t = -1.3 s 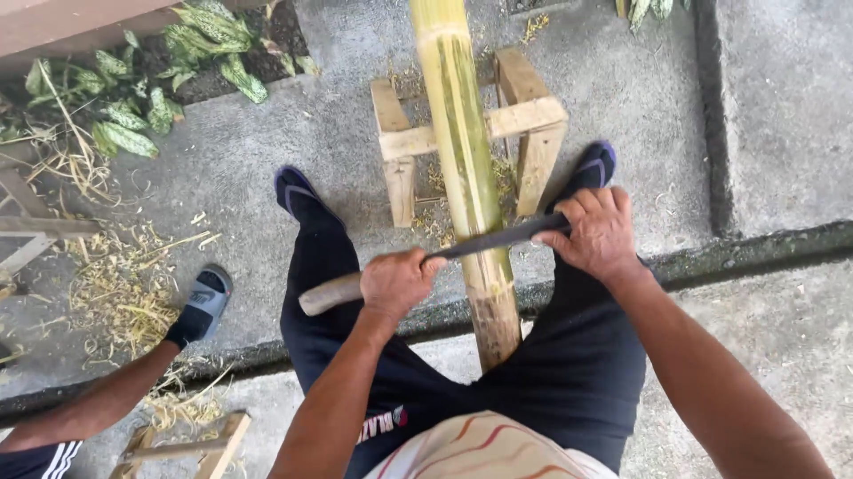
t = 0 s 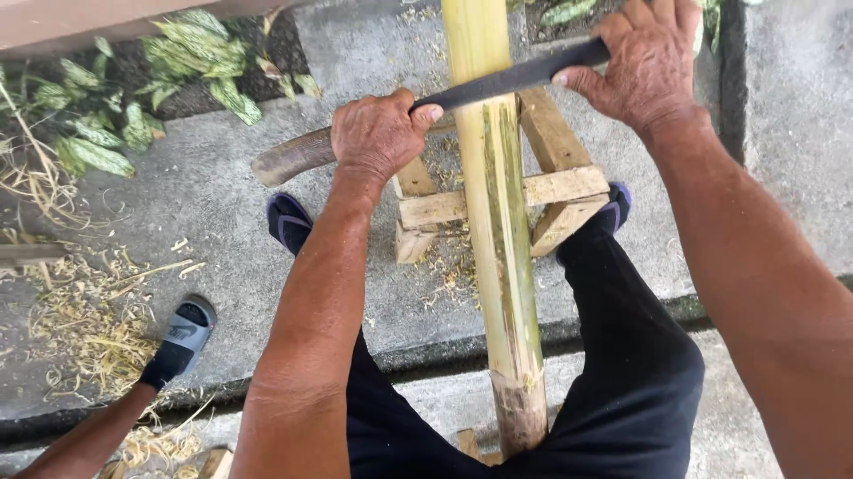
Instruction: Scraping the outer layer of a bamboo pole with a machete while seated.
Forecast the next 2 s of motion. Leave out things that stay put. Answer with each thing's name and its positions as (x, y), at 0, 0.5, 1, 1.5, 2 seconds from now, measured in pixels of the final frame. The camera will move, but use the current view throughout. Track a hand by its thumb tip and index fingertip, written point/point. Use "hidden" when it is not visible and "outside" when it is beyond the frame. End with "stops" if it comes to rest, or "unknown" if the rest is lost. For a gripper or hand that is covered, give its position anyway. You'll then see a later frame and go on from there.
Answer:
machete with a wooden handle: (446, 98) (452, 113) (459, 260) (466, 366) (441, 107)
left hand: (440, 106)/(407, 118) (446, 135)/(416, 143) (452, 271)/(419, 278) (462, 373)/(435, 368) (431, 117)/(399, 135)
right hand: (566, 83)/(608, 45) (561, 107)/(608, 77) (553, 249)/(591, 218) (560, 357)/(588, 326) (543, 103)/(584, 64)

